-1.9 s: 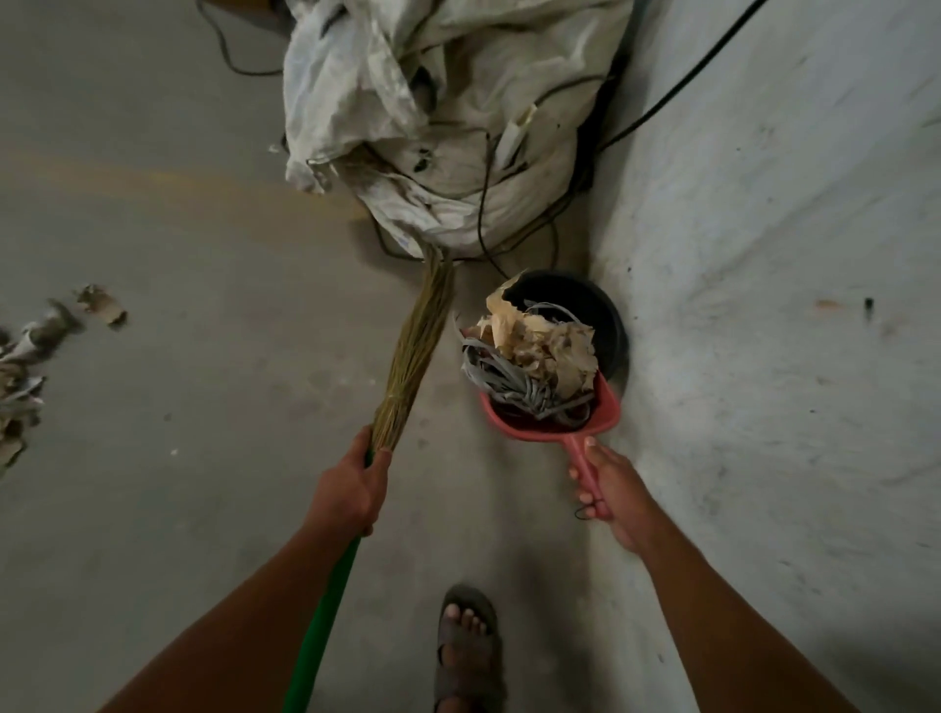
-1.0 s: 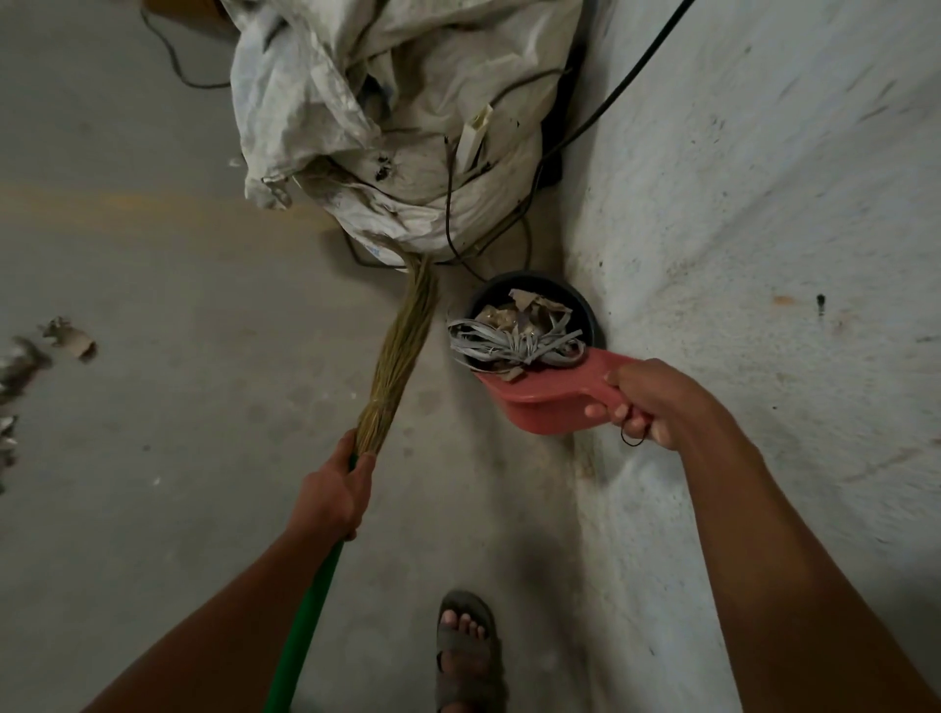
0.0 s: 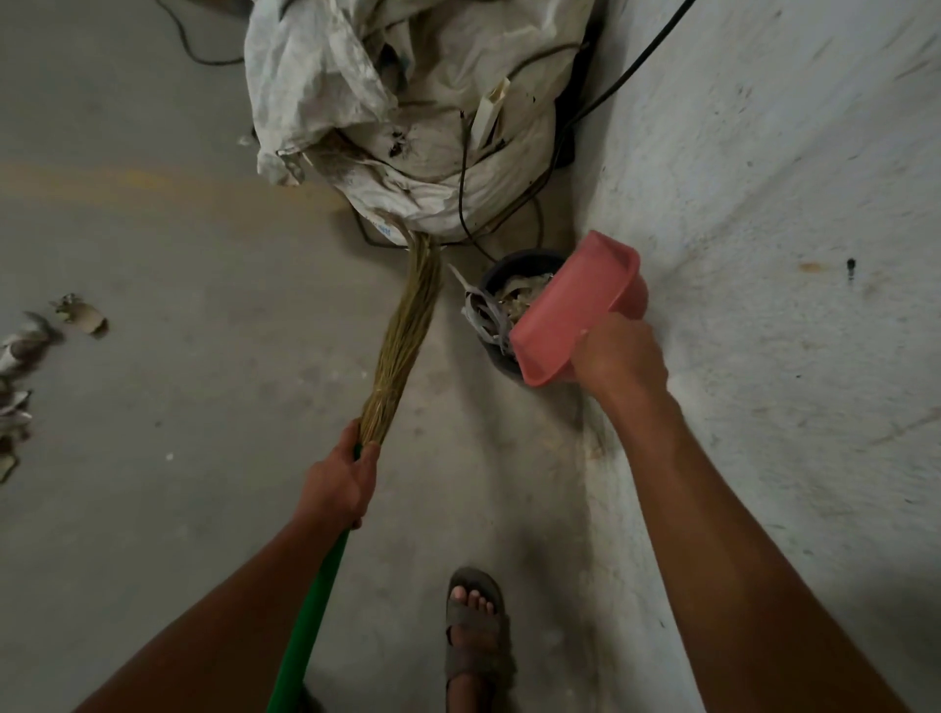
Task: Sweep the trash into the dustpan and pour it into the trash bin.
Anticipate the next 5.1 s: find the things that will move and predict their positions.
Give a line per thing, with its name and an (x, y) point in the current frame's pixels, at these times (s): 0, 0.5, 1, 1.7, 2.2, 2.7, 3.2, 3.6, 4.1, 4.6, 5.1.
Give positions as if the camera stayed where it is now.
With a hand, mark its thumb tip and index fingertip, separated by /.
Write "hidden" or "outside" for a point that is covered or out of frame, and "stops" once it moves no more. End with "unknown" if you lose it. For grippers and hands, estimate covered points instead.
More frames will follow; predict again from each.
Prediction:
straw broom with green handle: (376, 416) (393, 405) (402, 401) (380, 414) (376, 415) (385, 412) (385, 417) (387, 413) (360, 416) (284, 462) (184, 458)
red plastic dustpan: (579, 306) (550, 277) (550, 280) (543, 258) (523, 264) (550, 279) (536, 286) (540, 286) (582, 329) (550, 315) (348, 364)
bunch of brown paper scraps and grey cord: (503, 306) (502, 295) (502, 293) (479, 310) (479, 310) (479, 310) (507, 337) (516, 341) (517, 310) stops
left hand: (375, 440)/(357, 415) (391, 429)/(373, 405) (401, 419)/(384, 396) (378, 437)/(362, 412) (376, 437)/(358, 413) (385, 433)/(367, 409) (385, 438)/(367, 414) (387, 435)/(369, 411) (360, 442)/(342, 414) (280, 490)/(267, 455) (174, 493)/(169, 458)
right hand: (602, 325)/(606, 336) (539, 317)/(553, 311) (546, 328)/(559, 322) (538, 327)/(562, 318) (536, 359)/(553, 320) (568, 368)/(581, 342) (547, 359)/(553, 348) (554, 362)/(562, 349) (561, 418)/(579, 413) (525, 402)/(552, 397) (346, 413)/(359, 442)

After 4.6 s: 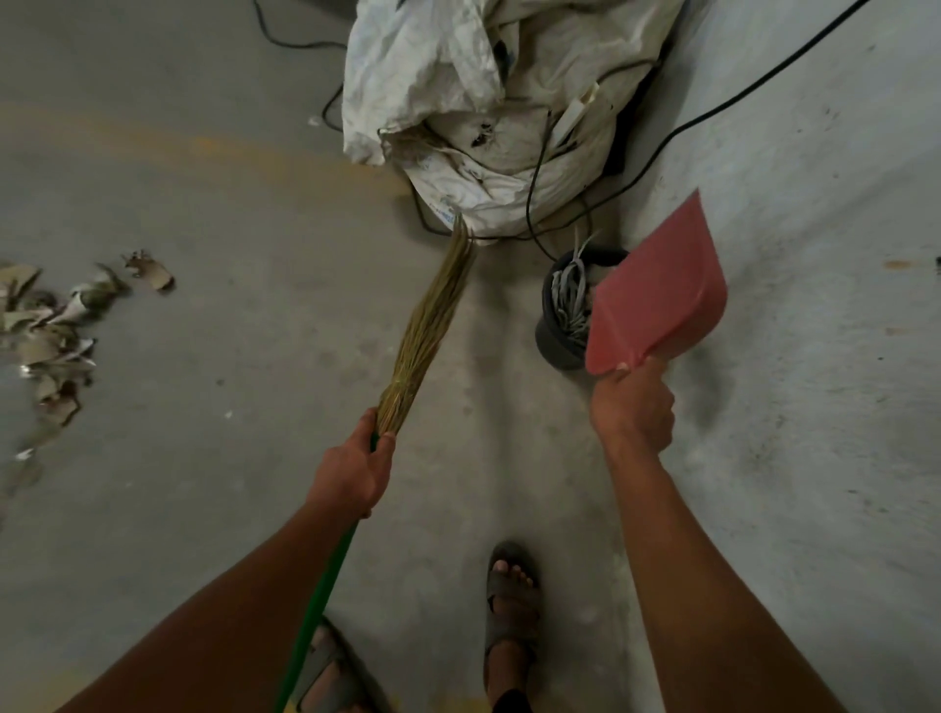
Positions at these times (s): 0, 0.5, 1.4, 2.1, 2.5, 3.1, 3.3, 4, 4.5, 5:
straw broom with green handle: (391, 410) (306, 396) (91, 342) (70, 354) outside outside outside outside outside outside
red plastic dustpan: (659, 291) (469, 321) (144, 248) (136, 267) (74, 265) (40, 301) (45, 326) (50, 348) (88, 369) (82, 370)
pile of cardboard and white paper scraps: (47, 331) (47, 331) (47, 331) outside outside outside outside outside outside (2, 356)
left hand: (390, 434)/(372, 404) (300, 426)/(287, 397) (100, 361)/(80, 355) (87, 358)/(80, 377) (2, 328)/outside outside outside outside outside outside
right hand: (629, 368)/(649, 367) (468, 364)/(466, 395) (168, 282)/(184, 305) (159, 291)/(180, 303) (98, 290)/(119, 308) (54, 327)/(76, 344) (63, 350)/(72, 364) (67, 375)/(91, 378) (100, 395)/(129, 399) (103, 397)/(128, 399)

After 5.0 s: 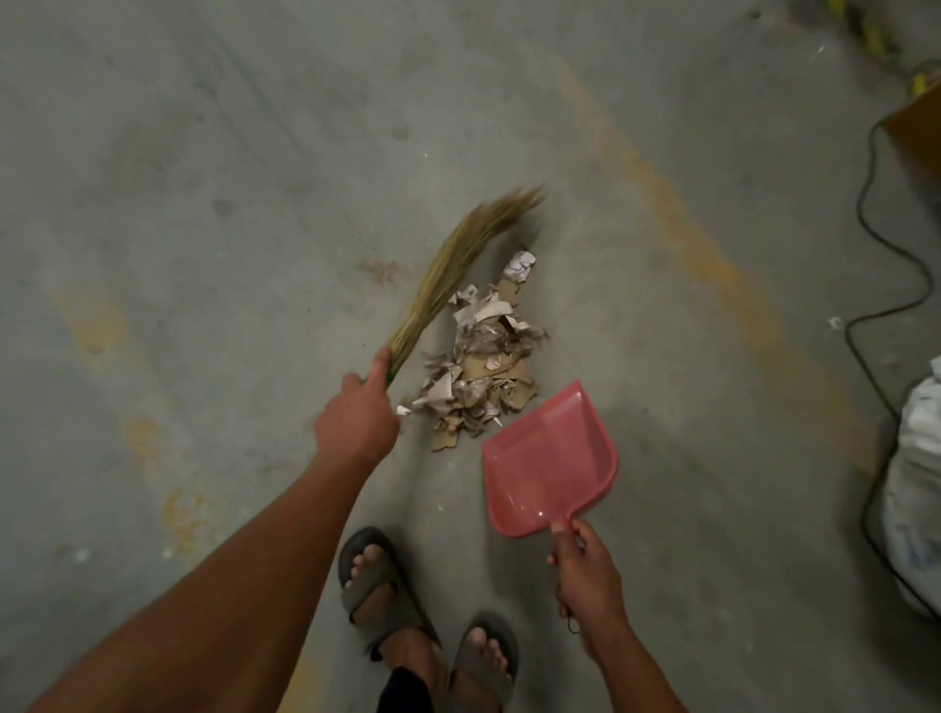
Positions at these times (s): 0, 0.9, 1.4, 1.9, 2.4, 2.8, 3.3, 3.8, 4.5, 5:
straw broom with green handle: (400, 345) (335, 383) (335, 410) (280, 491) (222, 625) (366, 604) (406, 604) (402, 619) (363, 537) (355, 449)
red plastic dustpan: (548, 463) (538, 487) (511, 514) (492, 529) (500, 570) (523, 590) (539, 579) (546, 584) (488, 574) (425, 535)
pile of cardboard and white paper scraps: (482, 360) (475, 394) (475, 394) (475, 394) (475, 394) (475, 394) (490, 403) (472, 409) stops
left hand: (381, 401)/(383, 344) (328, 431)/(312, 380) (301, 458)/(323, 407) (270, 543)/(255, 488) (246, 665)/(203, 642) (382, 657)/(350, 608) (415, 656)/(382, 603) (413, 673)/(376, 630) (376, 569)/(356, 572) (358, 478)/(344, 472)
right hand: (558, 523)/(557, 523) (552, 547)/(546, 550) (520, 573)/(517, 575) (494, 594)/(503, 585) (516, 635)/(511, 633) (537, 654)/(535, 649) (554, 642)/(548, 635) (559, 641)/(553, 655) (510, 627)/(498, 647) (413, 589)/(397, 600)

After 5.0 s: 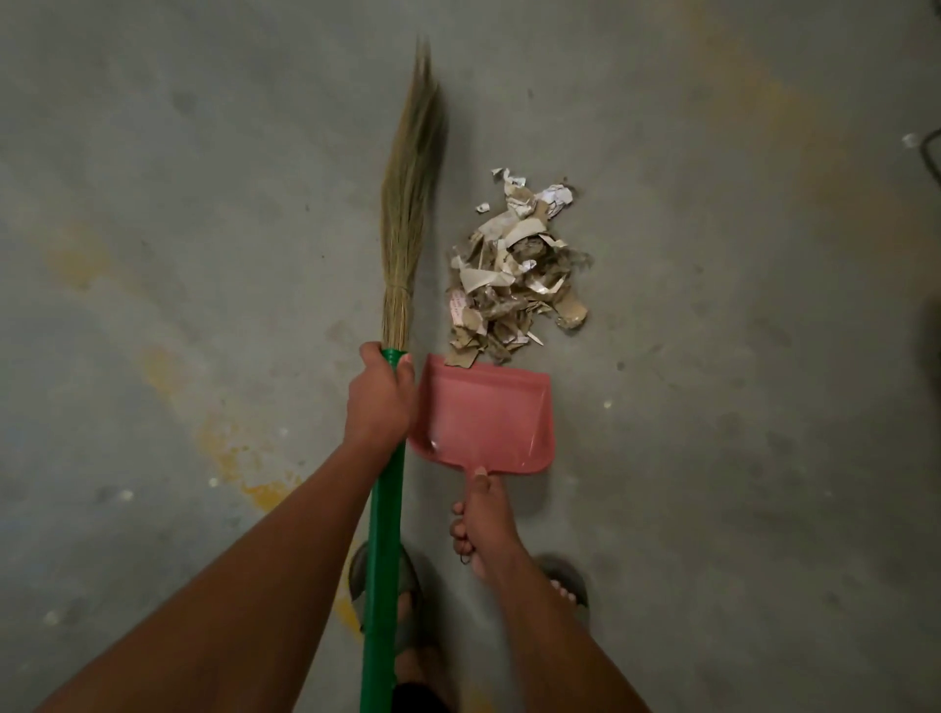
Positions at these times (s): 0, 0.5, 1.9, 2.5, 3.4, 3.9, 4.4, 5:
straw broom with green handle: (396, 326) (434, 283) (484, 287) (602, 343) outside outside outside outside
red plastic dustpan: (484, 418) (512, 348) (557, 363) (736, 415) outside outside outside outside
pile of cardboard and white paper scraps: (513, 275) (518, 261) (542, 331) (720, 381) outside outside outside outside
left hand: (405, 356)/(387, 355) (437, 308)/(415, 282) (488, 311)/(462, 280) (605, 373)/(575, 331) outside outside outside outside
right hand: (481, 471)/(466, 486) (522, 398)/(500, 417) (571, 432)/(554, 442) (724, 515)/(700, 522) outside outside outside outside

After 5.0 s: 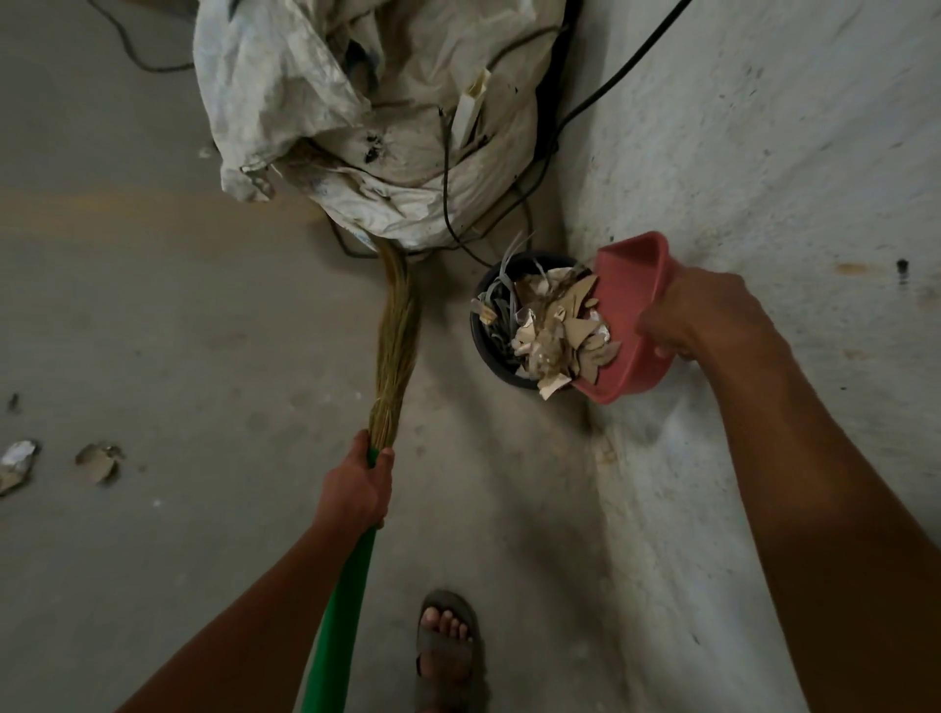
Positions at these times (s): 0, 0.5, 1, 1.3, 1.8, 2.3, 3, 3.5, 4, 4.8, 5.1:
straw broom with green handle: (384, 423) (376, 437) (365, 443) (364, 441) (380, 445) (388, 449) (383, 453) (388, 450) (391, 452) (392, 460) (400, 461)
red plastic dustpan: (623, 318) (631, 295) (568, 309) (612, 290) (570, 313) (573, 300) (591, 313) (563, 307) (528, 302) (583, 292) (544, 297)
pile of cardboard and white paper scraps: (562, 331) (536, 329) (512, 336) (523, 329) (512, 339) (511, 332) (516, 330) (500, 332) (497, 341) (517, 334) (511, 346)
left hand: (390, 449)/(368, 431) (381, 462)/(361, 441) (368, 467)/(349, 444) (366, 465)/(344, 442) (383, 468)/(362, 446) (388, 473)/(367, 451) (383, 478)/(361, 453) (387, 474)/(367, 451) (391, 476)/(369, 450) (391, 484)/(369, 458) (401, 486)/(381, 462)
right hand: (653, 323)/(668, 312) (650, 308)/(679, 314) (570, 338)/(586, 347) (626, 322)/(653, 330) (576, 351)/(586, 357) (574, 339)/(585, 344) (599, 359)/(613, 369) (575, 351)/(588, 357) (535, 363)/(540, 353) (575, 368)/(598, 360) (556, 372)/(567, 357)

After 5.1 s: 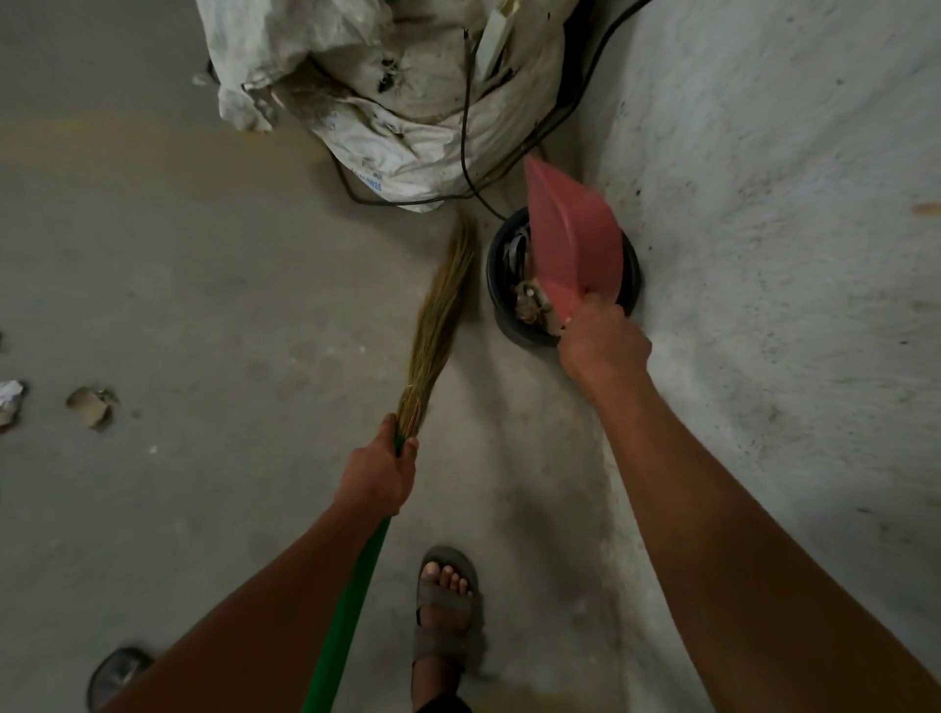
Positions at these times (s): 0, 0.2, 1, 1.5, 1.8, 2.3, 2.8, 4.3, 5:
straw broom with green handle: (410, 412) (412, 411) (364, 407) (212, 463) (75, 494) outside outside outside outside
red plastic dustpan: (573, 243) (565, 247) (584, 260) (368, 324) (177, 341) (11, 450) (42, 470) (72, 431) (76, 410)
left hand: (412, 437)/(390, 413) (415, 435)/(391, 411) (360, 435)/(338, 408) (208, 495)/(194, 463) (68, 526)/(62, 498) outside outside outside outside
right hand: (582, 324)/(593, 309) (579, 327)/(590, 314) (561, 361)/(590, 355) (358, 435)/(386, 429) (191, 450)/(225, 440) (26, 507)/(73, 497) (73, 469)/(82, 490) (96, 411)/(121, 419) (98, 388)/(129, 397)

